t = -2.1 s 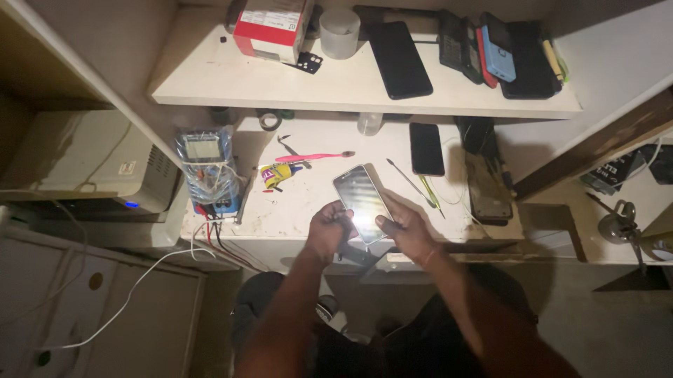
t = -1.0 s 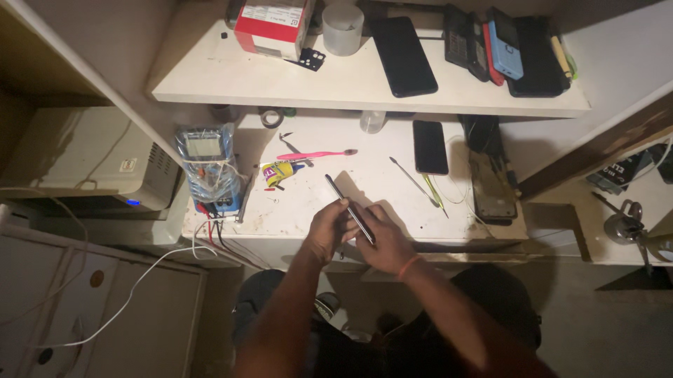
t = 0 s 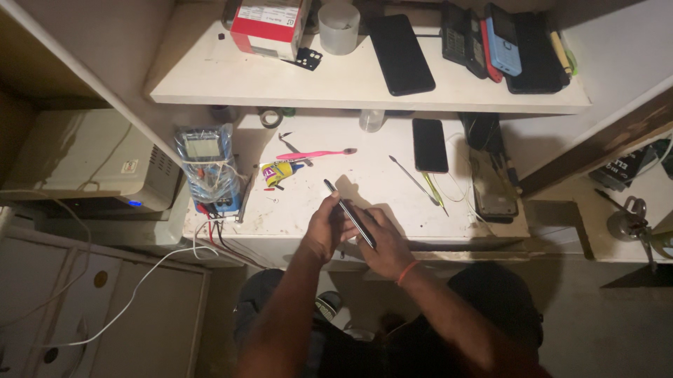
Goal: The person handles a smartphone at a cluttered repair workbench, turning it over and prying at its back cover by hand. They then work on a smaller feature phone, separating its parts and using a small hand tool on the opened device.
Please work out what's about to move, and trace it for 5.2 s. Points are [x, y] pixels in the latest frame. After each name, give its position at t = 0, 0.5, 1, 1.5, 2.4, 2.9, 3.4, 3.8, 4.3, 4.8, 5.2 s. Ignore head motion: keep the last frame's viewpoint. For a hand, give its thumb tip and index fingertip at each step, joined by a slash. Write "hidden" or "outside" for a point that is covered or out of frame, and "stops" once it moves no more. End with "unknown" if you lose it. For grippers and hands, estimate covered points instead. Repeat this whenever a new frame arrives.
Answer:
white-edged smartphone with black screen: [350, 213] [386, 214] [426, 214] [442, 226] [442, 238] [439, 244] [431, 246] [427, 239] [426, 235] [421, 225] [412, 217]
left hand: [336, 186]/[358, 197] [373, 186]/[391, 198] [412, 187]/[426, 197] [428, 198]/[438, 208] [430, 211]/[439, 220] [426, 216]/[436, 226] [419, 219]/[429, 228] [415, 212]/[424, 222] [413, 208]/[424, 218] [409, 196]/[421, 208] [399, 190]/[412, 202]
right hand: [360, 239]/[351, 201] [397, 240]/[389, 202] [438, 241]/[431, 203] [456, 254]/[447, 216] [456, 269]/[447, 226] [453, 276]/[446, 232] [445, 277]/[436, 236] [439, 273]/[433, 228] [439, 268]/[434, 225] [433, 254]/[426, 212] [424, 248]/[419, 207]

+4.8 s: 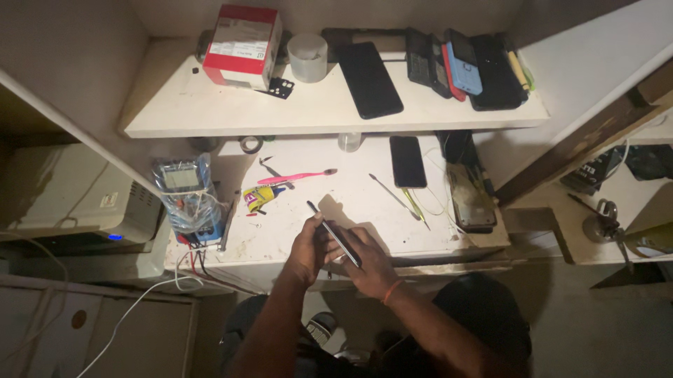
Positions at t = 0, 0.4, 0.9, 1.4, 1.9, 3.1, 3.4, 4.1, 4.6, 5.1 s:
white-edged smartphone with black screen: [333, 234] [327, 228] [318, 224] [305, 225] [295, 226] [276, 227] [272, 232] [254, 253] [238, 268] [232, 274]
left hand: [319, 210]/[338, 220] [312, 205]/[332, 215] [303, 202]/[324, 212] [291, 203]/[311, 212] [279, 200]/[304, 213] [270, 211]/[280, 208] [262, 215]/[275, 213] [236, 229]/[260, 232] [218, 245]/[246, 243] [211, 252]/[237, 245]
right hand: [345, 259]/[334, 223] [338, 254]/[329, 219] [330, 248]/[320, 213] [317, 249]/[305, 214] [307, 248]/[295, 213] [278, 243]/[280, 219] [276, 249]/[274, 225] [260, 273]/[260, 246] [240, 286]/[247, 260] [234, 293]/[239, 266]

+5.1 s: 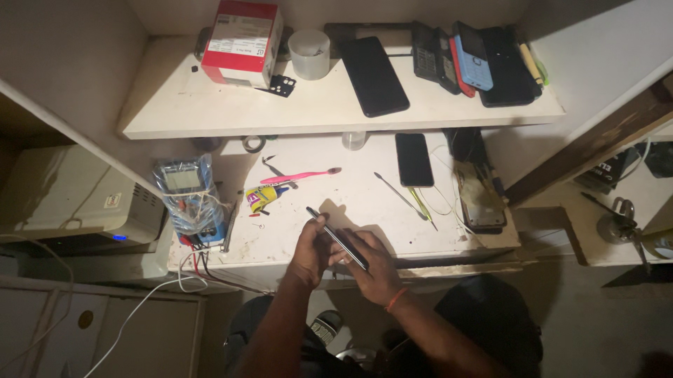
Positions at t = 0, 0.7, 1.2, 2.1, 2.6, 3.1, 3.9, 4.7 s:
white-edged smartphone with black screen: [338, 238] [335, 242] [345, 234] [308, 254] [305, 262] [294, 278] [286, 292] [280, 300]
left hand: [322, 216]/[331, 214] [317, 219]/[330, 216] [322, 221]/[326, 234] [286, 242]/[297, 222] [281, 247]/[292, 228] [271, 261]/[283, 241] [261, 276]/[275, 254] [255, 282]/[270, 261]
right hand: [347, 255]/[344, 231] [342, 259]/[337, 235] [351, 248]/[347, 240] [318, 276]/[321, 230] [310, 273]/[311, 228] [299, 283]/[302, 241] [291, 296]/[291, 253] [284, 301]/[285, 259]

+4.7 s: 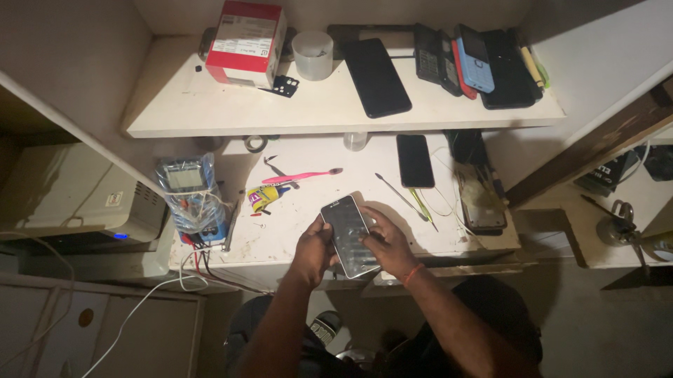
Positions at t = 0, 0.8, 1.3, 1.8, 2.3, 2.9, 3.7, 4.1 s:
white-edged smartphone with black screen: [350, 236] [346, 235] [344, 234] [344, 235] [341, 237] [344, 235] [339, 210] [282, 249]
left hand: [328, 222]/[336, 207] [323, 221]/[333, 206] [323, 220]/[332, 204] [321, 221]/[331, 204] [318, 222]/[329, 207] [325, 217]/[332, 202] [339, 208]/[350, 211] [356, 237]/[361, 227]
right hand: [357, 234]/[355, 201] [354, 234]/[349, 199] [349, 232]/[347, 199] [352, 234]/[348, 201] [352, 239]/[350, 206] [343, 233]/[343, 207] [344, 220]/[346, 206] [321, 266]/[288, 245]

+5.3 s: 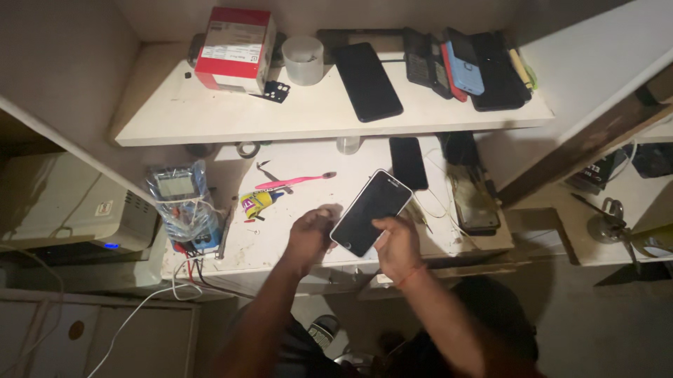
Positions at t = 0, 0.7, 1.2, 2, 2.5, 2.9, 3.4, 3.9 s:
white-edged smartphone with black screen: [371, 213] [375, 239] [376, 245] [356, 245] [332, 250] [322, 253] [310, 248] [298, 248]
left hand: [338, 215]/[345, 206] [343, 235]/[342, 231] [336, 255]/[323, 255] [333, 262]/[314, 252] [314, 266]/[296, 263] [302, 265]/[285, 261] [288, 264]/[275, 255] [272, 266]/[261, 257]
right hand: [376, 216]/[372, 199] [394, 219]/[361, 216] [397, 230]/[364, 224] [377, 223]/[342, 227] [351, 228]/[319, 234] [340, 227]/[308, 233] [327, 220]/[289, 240] [317, 221]/[283, 233]

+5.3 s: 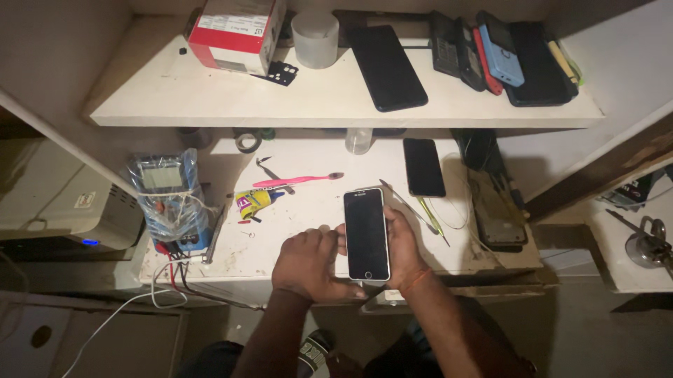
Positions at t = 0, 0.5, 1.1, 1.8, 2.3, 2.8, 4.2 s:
white-edged smartphone with black screen: [366, 234] [362, 234] [358, 234] [353, 233] [348, 234] stops
left hand: [362, 293]/[329, 236] [356, 284]/[326, 230] [352, 284]/[320, 230] [346, 281]/[317, 236] [342, 281]/[311, 238] stops
right hand: [387, 208]/[349, 215] [383, 206]/[343, 215] [380, 208]/[339, 215] [372, 207]/[334, 215] [367, 208]/[330, 216] stops

